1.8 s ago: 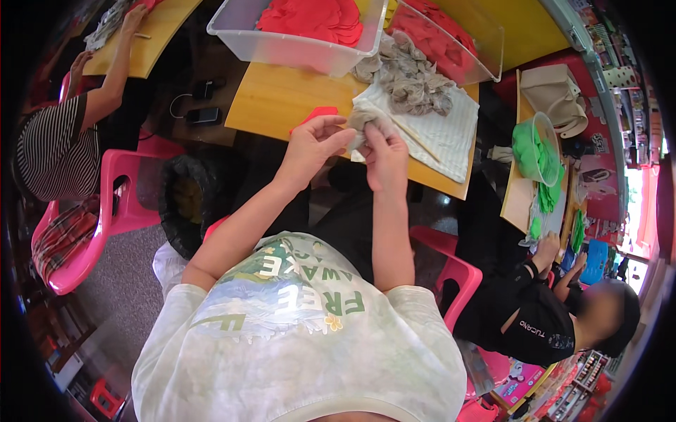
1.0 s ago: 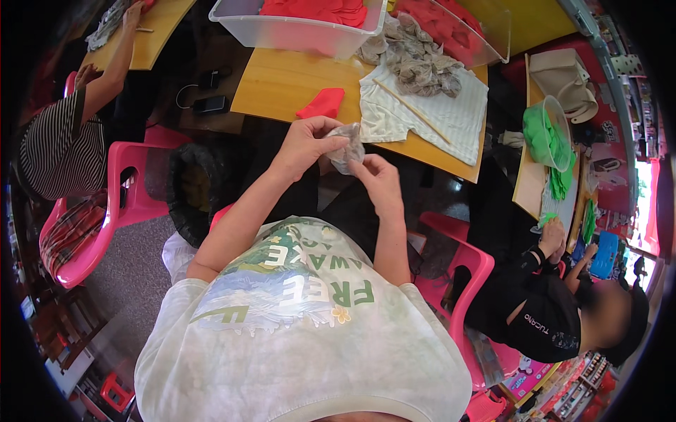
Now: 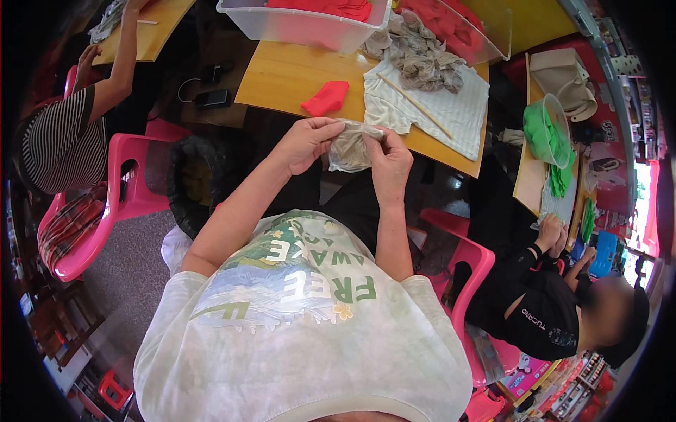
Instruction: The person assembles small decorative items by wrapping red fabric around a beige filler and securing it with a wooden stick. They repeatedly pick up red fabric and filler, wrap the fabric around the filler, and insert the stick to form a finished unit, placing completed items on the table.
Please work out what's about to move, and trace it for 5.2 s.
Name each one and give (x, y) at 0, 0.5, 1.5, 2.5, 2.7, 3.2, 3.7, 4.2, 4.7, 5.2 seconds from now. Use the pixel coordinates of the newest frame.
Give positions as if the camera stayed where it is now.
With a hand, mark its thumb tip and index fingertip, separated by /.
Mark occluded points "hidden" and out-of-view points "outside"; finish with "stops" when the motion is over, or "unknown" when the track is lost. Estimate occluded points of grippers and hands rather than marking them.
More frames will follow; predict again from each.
beige mesh filler: (351, 146) (352, 144) (344, 156) (357, 130) (354, 130) (354, 132) (350, 136) (351, 139) (353, 142) (355, 142)
red fabric pouch: (326, 98) (326, 98) (326, 98) (314, 110) (317, 113) (321, 117) (320, 120) (323, 127) (327, 129) (328, 135)
left hand: (341, 126)/(345, 122) (340, 128)/(346, 126) (345, 148)/(343, 129) (310, 85)/(310, 90) (314, 89)/(315, 92) (322, 96)/(319, 96) (330, 110)/(321, 101) (329, 118)/(331, 111) (333, 120)/(335, 113) (333, 132)/(331, 118)
right hand: (366, 135)/(368, 129) (355, 145)/(361, 126) (358, 146)/(346, 138) (348, 126)/(352, 118) (344, 126)/(349, 118) (346, 129)/(349, 121) (340, 132)/(345, 120) (348, 133)/(350, 125) (346, 132)/(348, 127) (343, 136)/(349, 132)

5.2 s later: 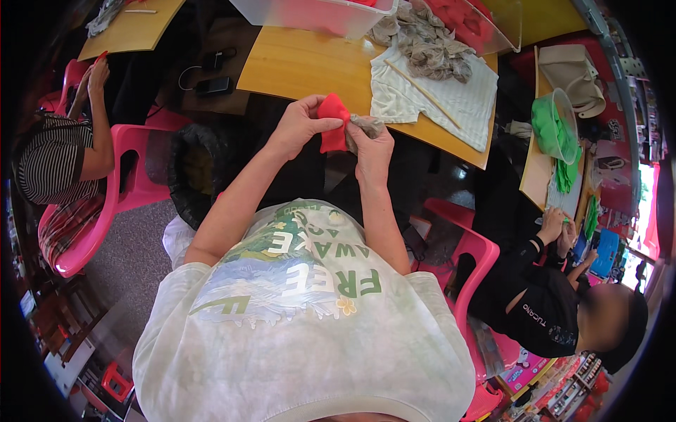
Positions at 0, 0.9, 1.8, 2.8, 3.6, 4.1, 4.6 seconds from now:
beige mesh filler: (362, 130) (352, 136) (351, 141) (353, 143) (354, 142) (347, 142) (342, 140)
red fabric pouch: (334, 122) (332, 121) (336, 126) (336, 129) (333, 136) (327, 131) (323, 131)
left hand: (340, 119)/(337, 105) (341, 126)/(338, 115) (340, 125)/(339, 119) (343, 128)/(343, 125) (340, 139)/(334, 138) (337, 136)/(325, 132) (334, 127)/(329, 132)
right hand: (350, 123)/(356, 120) (347, 126)/(350, 121) (358, 123)/(355, 120) (351, 127)/(357, 122) (342, 136)/(356, 123) (330, 138)/(347, 124) (337, 134)/(343, 128)

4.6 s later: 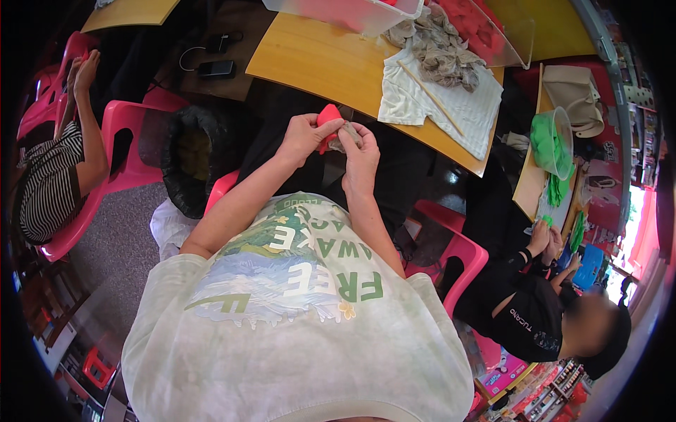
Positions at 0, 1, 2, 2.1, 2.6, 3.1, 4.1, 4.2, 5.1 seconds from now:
beige mesh filler: (348, 136) (339, 148) (365, 130) (370, 131) (366, 155) (371, 160) (360, 158) (359, 158) (356, 163)
red fabric pouch: (328, 124) (320, 146) (342, 130) (344, 132) (341, 150) (344, 162) (342, 152) (341, 152) (345, 142)
left hand: (340, 122)/(333, 126) (339, 123)/(342, 133) (350, 115)/(354, 114) (352, 113)/(357, 113) (338, 119)/(345, 120) (350, 147)/(352, 140) (349, 144)/(353, 138) (349, 146)/(353, 140) (346, 142)/(350, 132)
right hand: (343, 130)/(349, 123) (343, 157)/(339, 133) (364, 136)/(366, 124) (361, 136)/(368, 123) (357, 155)/(360, 145) (364, 160)/(366, 151) (355, 163)/(353, 153) (353, 163)/(352, 154) (355, 156)/(356, 149)

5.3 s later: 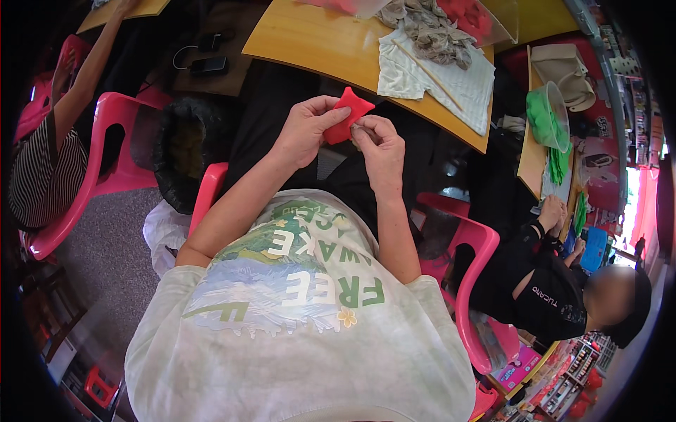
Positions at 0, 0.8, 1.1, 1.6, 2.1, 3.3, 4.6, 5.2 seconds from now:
beige mesh filler: (358, 133) (355, 126) (347, 127) (357, 120) hidden hidden (356, 96) (361, 91)
red fabric pouch: (345, 114) (338, 113) (335, 108) (334, 113) (342, 96) (343, 86) (338, 88) (354, 85)
left hand: (346, 109)/(350, 105) (346, 105)/(346, 100) (340, 105)/(340, 101) (341, 114)/(342, 103) (349, 87)/(348, 81) (345, 70)/(345, 70) (349, 72)/(352, 69) (355, 73)/(355, 69)
right hand: (356, 127)/(357, 121) (347, 118)/(349, 117) (351, 116)/(353, 105) (349, 116)/(362, 101) (351, 101)/(352, 97) (354, 97)/(359, 88) (348, 96)/(362, 70) (364, 88)/(376, 80)

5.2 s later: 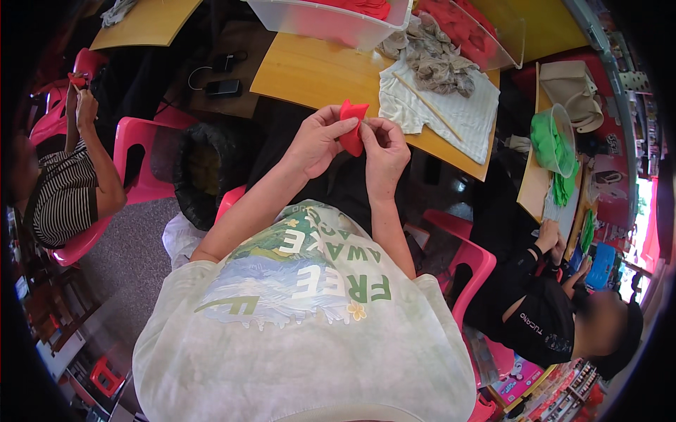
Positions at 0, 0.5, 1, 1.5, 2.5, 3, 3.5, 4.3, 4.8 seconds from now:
beige mesh filler: (358, 133) (361, 130) hidden hidden (389, 78) (346, 114) (348, 123) (352, 138) hidden
red fabric pouch: (352, 127) (347, 133) (337, 122) (351, 115) (384, 78) (343, 116) (345, 128) (343, 138) (345, 130)
left hand: (352, 117)/(353, 110) (350, 118)/(353, 113) (342, 109)/(348, 105) (346, 115)/(354, 111) (329, 141)/(339, 140) (336, 110)/(344, 110) (336, 116)/(343, 116) (336, 122)/(347, 131) (342, 131)/(346, 126)
right hand: (362, 129)/(373, 120) (360, 132)/(367, 125) (343, 138)/(348, 123) (349, 128)/(362, 110) (388, 96)/(388, 88) (356, 129)/(357, 121) (358, 129)/(363, 127) (370, 143)/(368, 132) (356, 132)/(357, 130)

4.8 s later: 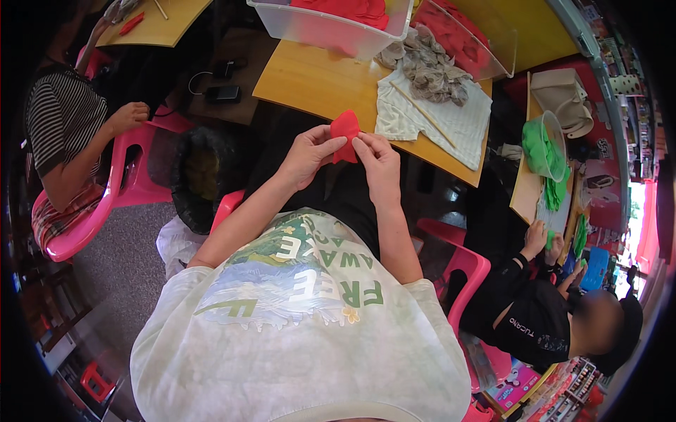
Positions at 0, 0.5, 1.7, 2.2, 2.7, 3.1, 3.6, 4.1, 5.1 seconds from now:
red fabric pouch: (344, 136) (342, 143) (350, 110) (344, 110) (331, 139) (347, 112) (339, 127) (338, 151) hidden
left hand: (342, 137)/(345, 132) (342, 144)/(342, 139) (307, 139)/(320, 141) (323, 109)/(342, 118) (331, 121)/(347, 141) (305, 131)/(321, 140) (328, 118)/(332, 113) (338, 142)/(339, 139) (294, 160)/(297, 159)
right hand: (355, 138)/(356, 136) (352, 144)/(354, 145) (358, 106)/(360, 107) (351, 118)/(358, 116) (350, 135)/(349, 121) (357, 107)/(363, 112) (347, 134)/(352, 127) (342, 155)/(345, 145) (488, 13)/(498, 16)

